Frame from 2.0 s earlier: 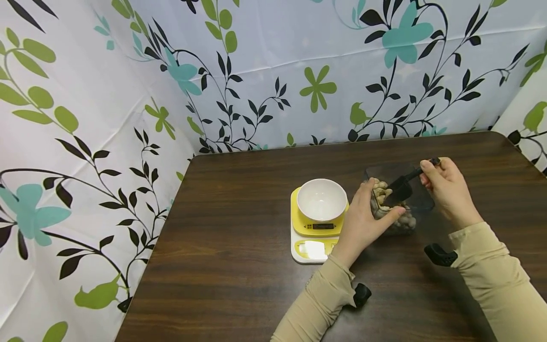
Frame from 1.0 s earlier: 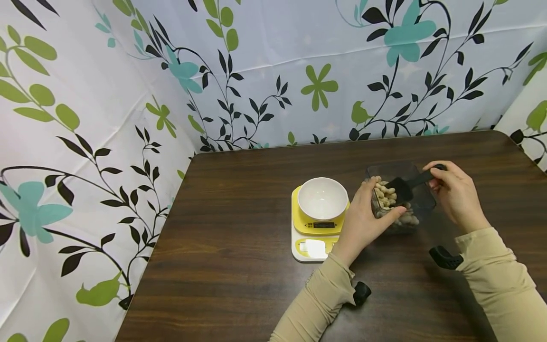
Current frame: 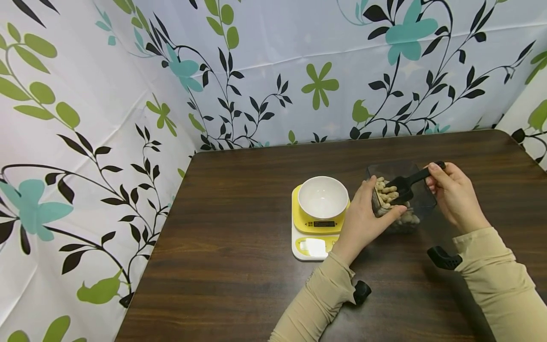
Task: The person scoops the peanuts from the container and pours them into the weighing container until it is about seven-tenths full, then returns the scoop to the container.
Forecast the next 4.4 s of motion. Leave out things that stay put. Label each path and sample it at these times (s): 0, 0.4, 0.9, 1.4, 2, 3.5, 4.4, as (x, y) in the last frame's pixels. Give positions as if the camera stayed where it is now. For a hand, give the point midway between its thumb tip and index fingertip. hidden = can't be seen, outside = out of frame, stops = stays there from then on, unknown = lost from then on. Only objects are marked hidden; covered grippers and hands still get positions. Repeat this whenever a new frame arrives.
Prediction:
black plastic scoop: (409, 182) (409, 184) (408, 184) (408, 184) (407, 183) (417, 186) (420, 185)
right hand: (424, 168) (423, 171) (423, 171) (420, 169) (422, 170) (440, 177) (445, 180)

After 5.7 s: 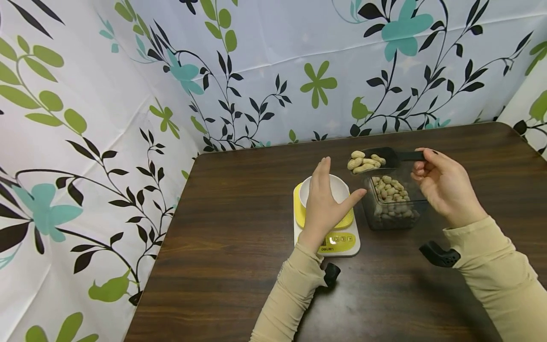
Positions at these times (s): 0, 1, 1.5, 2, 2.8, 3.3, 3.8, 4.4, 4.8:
black plastic scoop: (391, 158) (358, 173) (357, 174) (359, 171) (422, 159) (417, 172) (411, 176) (406, 179) (404, 181)
scoopful of peanuts: (365, 162) (340, 183) (324, 201) stops
left hand: (341, 174) (318, 193) (318, 193) (319, 192) (371, 175) (384, 181) (383, 183) unknown
right hand: (415, 151) (375, 161) (373, 162) (377, 158) (443, 141) (421, 154) (413, 161) (415, 166) (416, 166)

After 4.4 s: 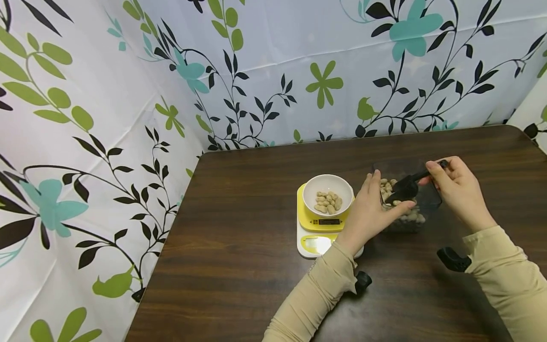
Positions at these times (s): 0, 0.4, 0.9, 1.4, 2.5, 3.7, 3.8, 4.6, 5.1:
black plastic scoop: (413, 181) (410, 183) (409, 181) (411, 182) (419, 184) (429, 181) (429, 181) (428, 174) (410, 161)
scoopful of peanuts: hidden hidden hidden hidden (393, 191) (404, 184) (404, 184) (404, 177) (386, 164)
right hand: (422, 168) (423, 168) (420, 170) (424, 167) (439, 172) (452, 174) (452, 174) (454, 166) (435, 151)

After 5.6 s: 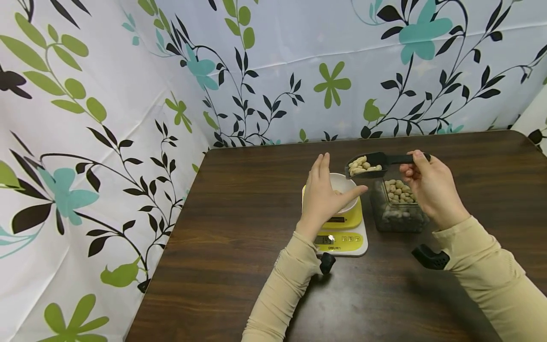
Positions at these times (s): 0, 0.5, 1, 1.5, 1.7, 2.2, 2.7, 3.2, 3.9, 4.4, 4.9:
black plastic scoop: (384, 161) (368, 168) (365, 174) (365, 177) (366, 177) (367, 174) (384, 161) (415, 155) (429, 165) (428, 173) (427, 173)
scoopful of peanuts: (363, 166) (351, 175) (347, 184) hidden hidden hidden hidden hidden hidden hidden hidden
left hand: (341, 169) (326, 182) (328, 190) unknown
right hand: (406, 154) (389, 159) (383, 161) (382, 162) (382, 162) (386, 159) (409, 146) (443, 135) (444, 145) (431, 152) (420, 154)

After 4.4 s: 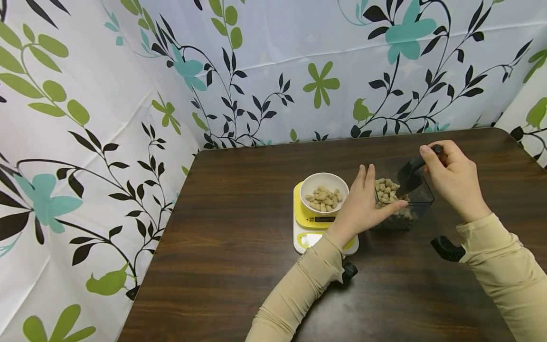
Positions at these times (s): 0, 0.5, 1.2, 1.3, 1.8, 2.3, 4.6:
black plastic scoop: (415, 171) (414, 172) (410, 180) (410, 181) (411, 184) (409, 185) hidden
right hand: (417, 151) (407, 153) (419, 162) (416, 163) (420, 168) (422, 167) unknown

